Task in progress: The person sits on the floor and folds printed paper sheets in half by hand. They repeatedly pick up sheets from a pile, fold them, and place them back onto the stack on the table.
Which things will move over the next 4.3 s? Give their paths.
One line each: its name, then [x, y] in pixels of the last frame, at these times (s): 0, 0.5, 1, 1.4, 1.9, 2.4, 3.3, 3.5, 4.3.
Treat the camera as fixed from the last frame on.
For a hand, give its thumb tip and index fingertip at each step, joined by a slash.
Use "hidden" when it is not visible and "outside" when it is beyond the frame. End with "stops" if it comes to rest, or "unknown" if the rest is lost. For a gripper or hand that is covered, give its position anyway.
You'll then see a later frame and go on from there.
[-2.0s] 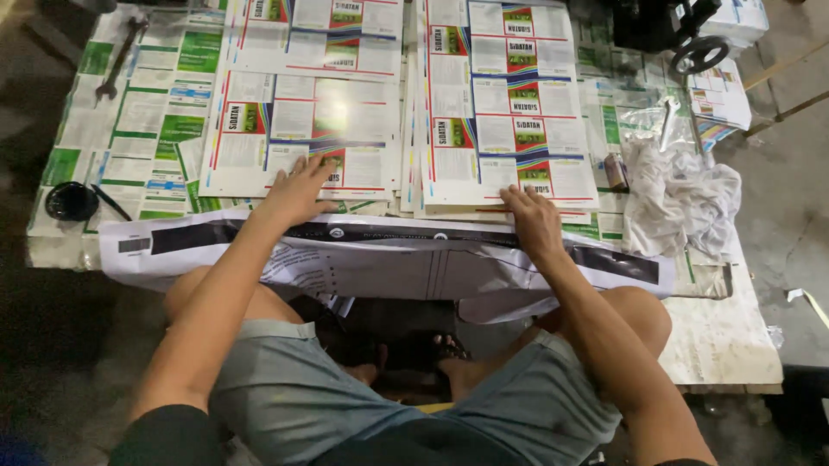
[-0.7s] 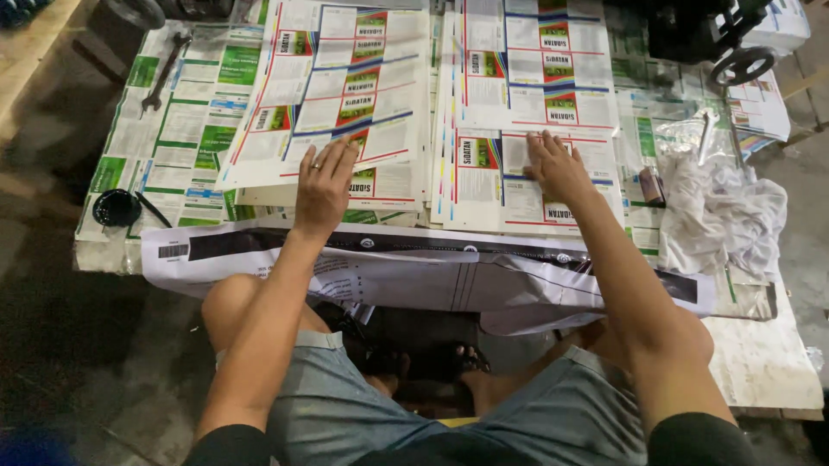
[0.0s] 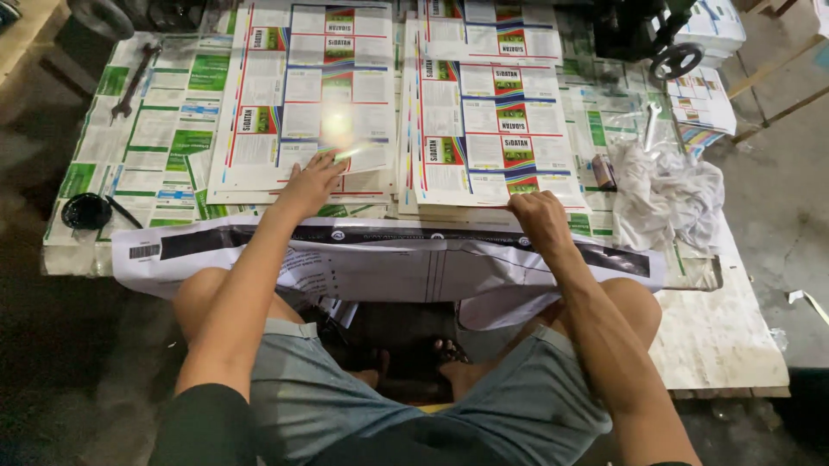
printed packaging sheet: [315, 84] [320, 59] [318, 45] [327, 17] [327, 17] hidden hidden hidden hidden
printed packaging sheet: [494, 127] [491, 101] [491, 82] [506, 104] [489, 82] [483, 55] [496, 26] [496, 26] hidden
printed packaging sheet: hidden [310, 134] [310, 134] [310, 134] [289, 97] [263, 84] [297, 133] [318, 112] [352, 40]
printed packaging sheet: hidden hidden hidden hidden [482, 176] [482, 176] [498, 149] [506, 135] [512, 100]
left hand: [339, 179]/[346, 161] [346, 149]/[354, 133] [352, 171]/[352, 140] [333, 220]/[334, 186] [325, 204]/[329, 186] [318, 195]/[320, 196] [325, 191]/[326, 177] [326, 181]/[327, 168] [326, 144]/[335, 121]
right hand: [514, 207]/[515, 209] [505, 219]/[517, 216] [532, 180]/[533, 175] [521, 196]/[511, 189] [510, 172]/[505, 168] [501, 159]/[496, 139] [501, 240]/[493, 227] [512, 229]/[512, 226] [514, 190]/[512, 177]

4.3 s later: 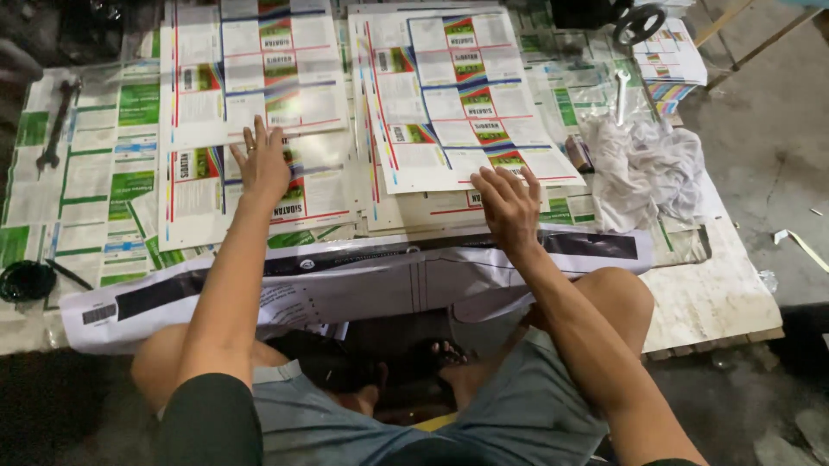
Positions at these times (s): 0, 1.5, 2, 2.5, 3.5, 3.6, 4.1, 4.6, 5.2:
printed packaging sheet: [460, 97] [431, 46] [423, 34] hidden hidden hidden hidden hidden hidden
printed packaging sheet: [256, 188] [237, 132] [227, 132] [234, 140] [233, 101] [223, 88] [223, 88] hidden hidden
printed packaging sheet: hidden [447, 158] [434, 127] [441, 131] [431, 122] [429, 117] [422, 96] [418, 63] [412, 30]
printed packaging sheet: hidden hidden hidden hidden [212, 207] [212, 207] [212, 207] [199, 169] [196, 173]
printed packaging sheet: hidden hidden hidden hidden hidden hidden [426, 217] [426, 217] [428, 156]
left hand: [274, 161]/[279, 135] [285, 230]/[280, 214] [264, 222]/[268, 197] [269, 236]/[276, 219] [292, 197]/[275, 171] [304, 229]/[282, 196] [309, 239]/[293, 219] [299, 240]/[296, 224] [278, 215]/[273, 216]
right hand: [480, 188]/[476, 174] [452, 182]/[444, 160] [482, 203]/[470, 196] [483, 220]/[479, 206] [478, 213]/[470, 199] [479, 207]/[470, 193] [473, 186]/[464, 170] [467, 156]/[453, 132] [472, 206]/[463, 200]

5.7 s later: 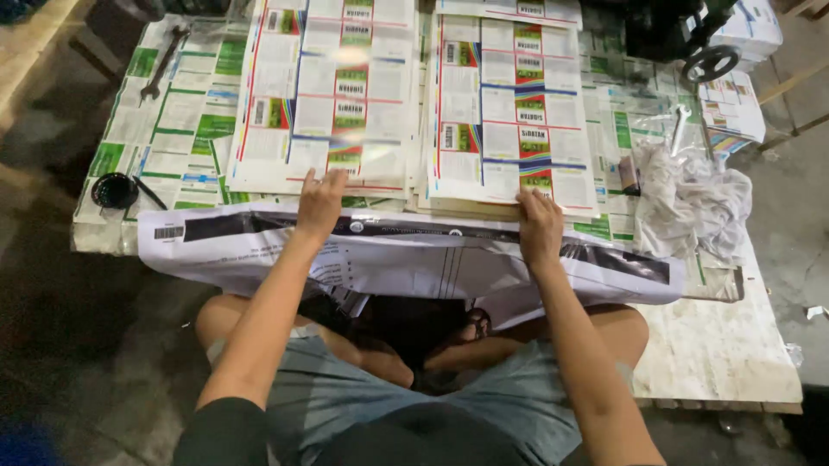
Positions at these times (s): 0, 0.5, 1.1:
printed packaging sheet: [326, 88] [348, 70] [345, 43]
left hand: [335, 186]/[340, 173] [348, 164]/[346, 164] [357, 151]/[355, 134]

